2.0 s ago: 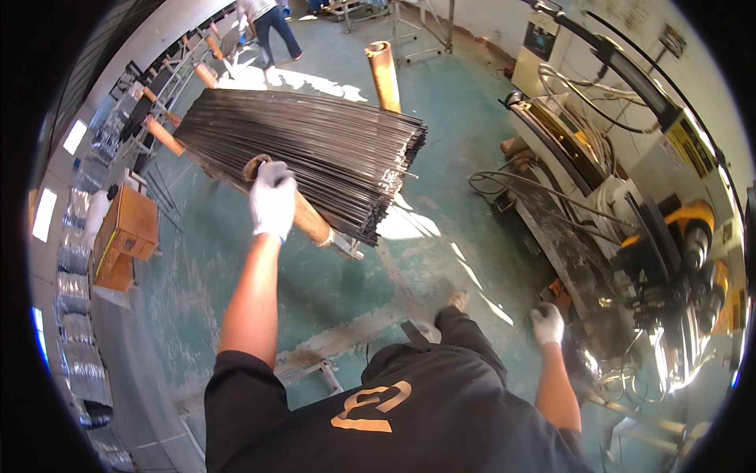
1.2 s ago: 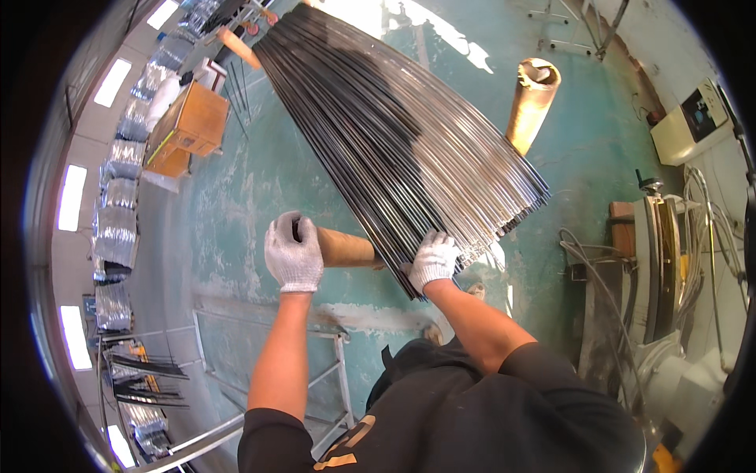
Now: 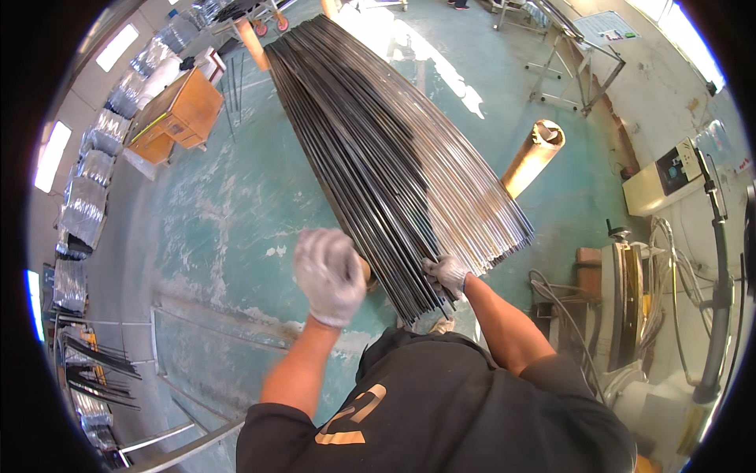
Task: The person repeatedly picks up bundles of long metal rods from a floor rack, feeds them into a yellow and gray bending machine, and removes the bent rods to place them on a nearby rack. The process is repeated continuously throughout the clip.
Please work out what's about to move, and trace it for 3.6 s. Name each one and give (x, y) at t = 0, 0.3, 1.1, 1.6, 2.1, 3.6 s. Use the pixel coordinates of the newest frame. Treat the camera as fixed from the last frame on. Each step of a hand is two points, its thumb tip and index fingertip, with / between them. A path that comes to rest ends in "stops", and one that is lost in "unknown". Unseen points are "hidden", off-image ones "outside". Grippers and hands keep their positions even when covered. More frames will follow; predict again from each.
bundle of long dark metal rods: hidden (400, 204) (492, 362) (584, 459) outside outside
left hand: (353, 254)/(352, 245) (418, 280)/(418, 277) (479, 261)/(484, 256) (636, 394)/(639, 388) (667, 320)/(665, 325) (655, 370)/(652, 375)
right hand: (422, 260)/(428, 274) (476, 326)/(487, 326) (522, 466)/(524, 469) outside outside outside

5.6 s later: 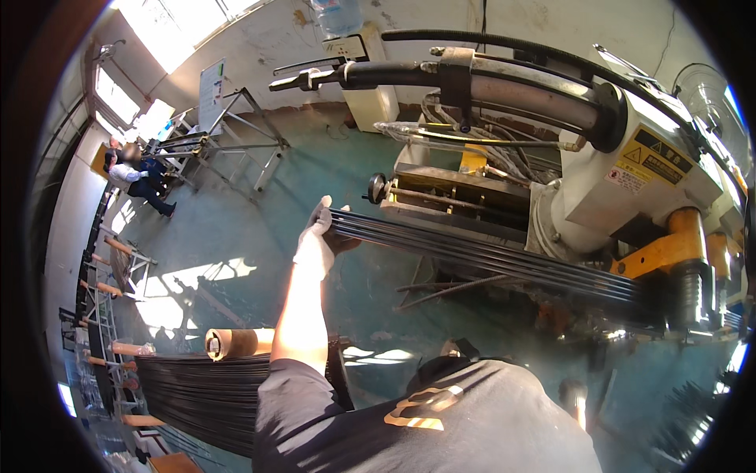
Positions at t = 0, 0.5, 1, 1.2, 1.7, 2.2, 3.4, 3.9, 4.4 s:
bundle of long dark metal rods: (567, 279) (586, 288) (596, 321) (590, 325) (602, 294) (658, 293) (699, 309) stops
left hand: (321, 208)/(328, 200) (303, 212)/(319, 204) (481, 298)/(478, 288) (497, 301)/(495, 290) (500, 294)/(505, 279) (480, 261)/(494, 236) unknown
right hand: (565, 379)/(562, 384) (564, 345)/(561, 350) (584, 369)/(585, 373) (607, 356)/(606, 360) (628, 342)/(626, 342) (698, 305)/(691, 298) (698, 285)/(696, 278) (701, 290)/(699, 284) (697, 286)/(695, 276)

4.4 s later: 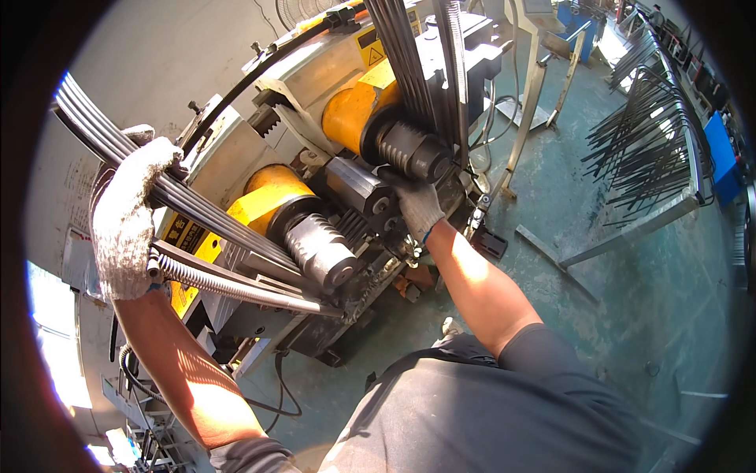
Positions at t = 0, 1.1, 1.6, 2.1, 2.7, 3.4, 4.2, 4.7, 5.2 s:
bundle of long dark metal rods: (358, 231) (362, 232) (370, 230) (376, 229) (386, 231) (668, 286) hidden hidden hidden
left hand: (161, 149)/(158, 138) (149, 190)/(163, 154) (161, 198)/(167, 161) (150, 215)/(149, 175) (131, 238)/(120, 207) (424, 393)/(433, 373) (577, 319)/(566, 313) (486, 465)/(476, 464) outside
right hand: (386, 176)/(382, 167) (394, 186)/(388, 182) (393, 189)/(390, 190) (391, 190)/(388, 186) (394, 186)/(390, 182) (675, 233)/(674, 233) (696, 142)/(696, 146) (561, 312)/(556, 306) (440, 454)/(428, 444)

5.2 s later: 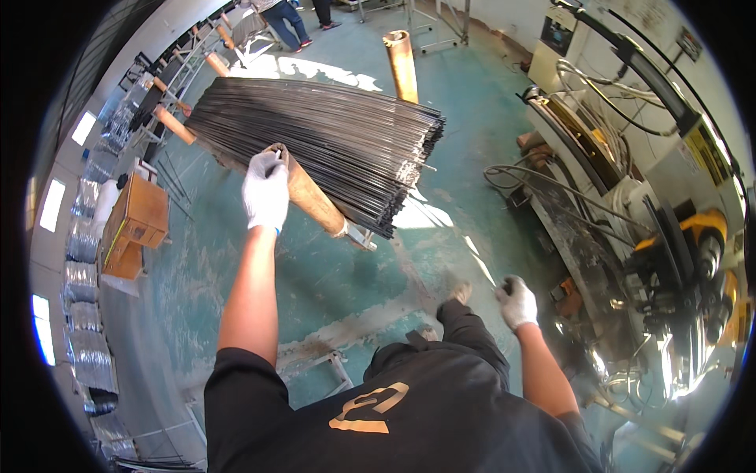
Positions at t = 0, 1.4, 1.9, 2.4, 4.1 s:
bundle of long dark metal rods: hidden hidden (323, 145) (336, 183) (677, 263)
left hand: (281, 163)/(276, 157) (281, 144)/(280, 142) (379, 184)/(376, 177) (346, 163)/(347, 166) (621, 141)/(625, 151)
right hand: (499, 291)/(508, 280) (366, 190)/(371, 188) (466, 203)/(482, 205) (523, 286)/(535, 284) (691, 310)/(692, 307)

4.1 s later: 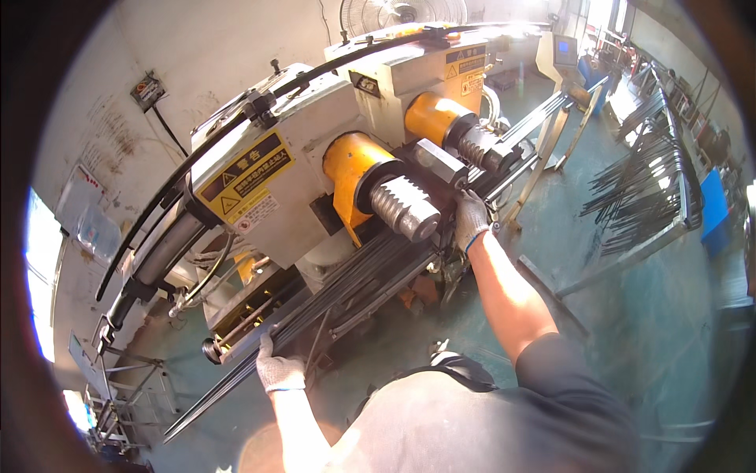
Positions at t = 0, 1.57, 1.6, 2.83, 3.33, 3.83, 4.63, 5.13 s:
bundle of long dark metal rods: (402, 242) (368, 271) (365, 272) (301, 319) (355, 290) (410, 291) (392, 267) (401, 234)
left hand: (259, 336)/(269, 327) (271, 329)/(278, 315) (265, 333)/(272, 318) (172, 413)/(172, 402) (168, 421)/(171, 406) (283, 382)/(283, 374) (298, 348)/(301, 336) (250, 366)/(248, 337)
right hand: (455, 192)/(450, 188) (465, 267)/(461, 271) (467, 271)/(464, 274) (462, 336)/(465, 339) (441, 334)/(448, 338) (472, 313)/(476, 317) (468, 287)/(469, 287) (470, 195)/(463, 190)

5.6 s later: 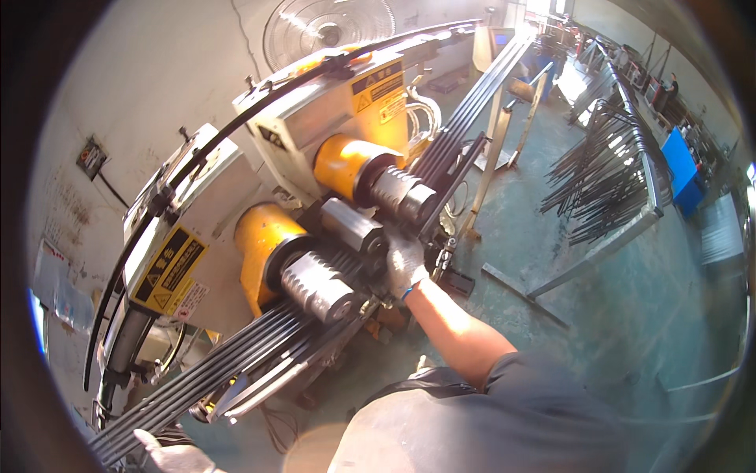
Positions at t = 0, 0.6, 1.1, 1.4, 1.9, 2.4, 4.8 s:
bundle of long dark metal rods: (340, 267) (350, 264) (354, 266) (354, 265) (360, 263) (349, 264) (493, 318)
left hand: (146, 433)/(155, 419) (106, 266)/(108, 247) (172, 170)/(161, 148) (168, 170)/(164, 157) (184, 170)/(184, 166) (162, 173)/(152, 155) unknown
right hand: (386, 220)/(375, 226) (368, 222)/(365, 211) (368, 220)/(366, 210) (365, 219)/(364, 208) (364, 217)/(363, 205) (364, 219)/(363, 208) (507, 275)/(505, 271)

